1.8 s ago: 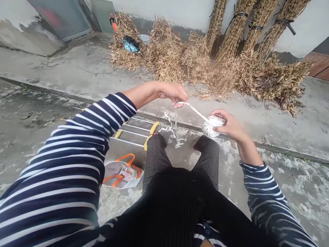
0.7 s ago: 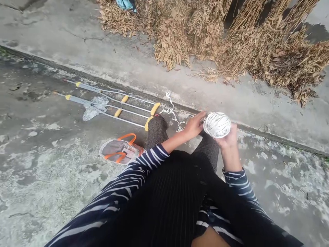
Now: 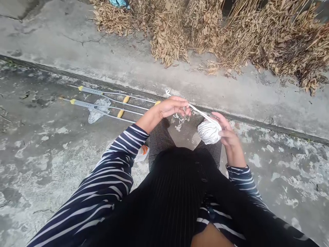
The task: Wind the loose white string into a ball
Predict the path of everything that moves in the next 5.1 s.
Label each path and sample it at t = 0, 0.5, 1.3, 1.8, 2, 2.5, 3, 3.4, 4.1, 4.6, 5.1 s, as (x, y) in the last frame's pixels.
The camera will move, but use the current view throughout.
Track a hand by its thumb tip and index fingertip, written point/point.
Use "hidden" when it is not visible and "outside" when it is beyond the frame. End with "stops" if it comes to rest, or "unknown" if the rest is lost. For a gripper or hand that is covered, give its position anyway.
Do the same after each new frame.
ball of white string: (209, 130) (204, 130) (210, 123) (215, 120) (214, 117) (259, 57) hidden (236, 23) outside (267, 16) (212, 83)
left hand: (190, 104)/(187, 111) (193, 112)/(195, 110) (201, 106)/(200, 110) (201, 107)/(194, 112) (205, 115)/(198, 118) (206, 106)/(199, 112) unknown
right hand: (217, 134)/(211, 114) (211, 131)/(206, 119) (217, 128)/(217, 114) (223, 125)/(220, 102) (224, 122)/(218, 101) (276, 53)/(267, 33) unknown

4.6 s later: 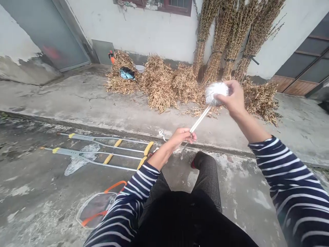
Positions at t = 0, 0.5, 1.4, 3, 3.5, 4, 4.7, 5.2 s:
ball of white string: (216, 94) (196, 125) (214, 133) (254, 27) (251, 26) (248, 25) (201, 84) (203, 87)
left hand: (193, 134)/(194, 135) (193, 124)/(196, 124) (195, 121)/(193, 122) (190, 115)/(190, 116) (189, 119)/(189, 119) (179, 111)/(178, 112) (196, 102)/(197, 108) (197, 101)/(197, 105)
right hand: (213, 97)/(221, 87) (193, 135)/(193, 121) (216, 137)/(204, 131) (275, 10)/(239, 15) unknown

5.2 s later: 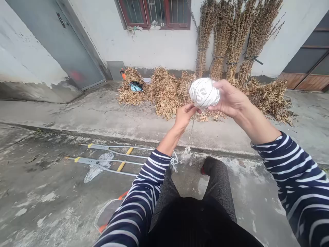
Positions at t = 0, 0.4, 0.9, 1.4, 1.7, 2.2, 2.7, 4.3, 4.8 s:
ball of white string: (204, 93) (212, 85) (197, 116) (206, 120) (206, 114) (205, 112) (195, 129) hidden hidden
left hand: (200, 106)/(200, 110) (197, 133)/(197, 136) (191, 133)/(190, 123) (197, 127)/(195, 130) (201, 137)/(198, 141) (193, 142)/(193, 146) (195, 139)/(196, 144) (195, 134)/(195, 135) (198, 116)/(200, 117)
right hand: (208, 87)/(199, 83) (218, 73)/(209, 74) (202, 113)/(196, 109) (212, 115)/(206, 112) (209, 113)/(207, 105) (203, 115)/(209, 102) (192, 137)/(191, 122) unknown

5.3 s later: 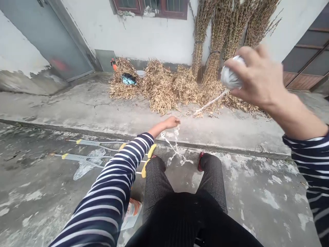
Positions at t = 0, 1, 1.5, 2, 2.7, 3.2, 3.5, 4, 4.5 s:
ball of white string: (232, 74) (207, 121) (221, 125) (214, 121) (213, 118) (206, 115) stops
left hand: (179, 125)/(181, 125) (174, 114)/(180, 118) (169, 129)/(169, 136) (209, 139)/(208, 140) (189, 142)/(188, 142) (202, 131)/(200, 135) (191, 138)/(192, 143) (184, 140)/(184, 136) (193, 144)/(193, 149)
right hand: (230, 88)/(225, 60) (205, 128)/(205, 112) (217, 132)/(224, 118) (211, 129)/(216, 112) (208, 127)/(212, 111) (202, 123)/(203, 107) (200, 123)/(202, 108) (203, 123)/(203, 107) (200, 124)/(202, 108)

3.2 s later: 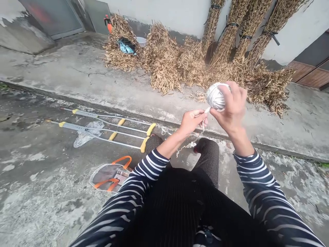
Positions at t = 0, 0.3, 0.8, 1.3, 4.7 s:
ball of white string: (217, 97) (215, 97) (218, 96) (216, 98) (256, 99)
left hand: (211, 114)/(207, 118) (198, 120)/(197, 125) (187, 122)/(187, 118) (198, 126)/(198, 131) unknown
right hand: (211, 106)/(216, 88) (209, 106)/(215, 88) (213, 106)/(216, 88) (208, 107)/(214, 89) (260, 109)/(259, 94)

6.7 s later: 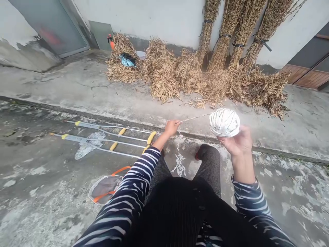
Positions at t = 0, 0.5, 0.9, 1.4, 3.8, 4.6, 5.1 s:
ball of white string: (225, 123) (246, 89) (272, 65) (272, 65) (285, 81) (230, 111) (236, 112)
right hand: (236, 126)/(229, 114) (259, 91)/(250, 76) (285, 66)/(274, 43) (297, 60)/(278, 42) (309, 83)/(286, 65) (241, 106)/(223, 102) (249, 107)/(229, 101)

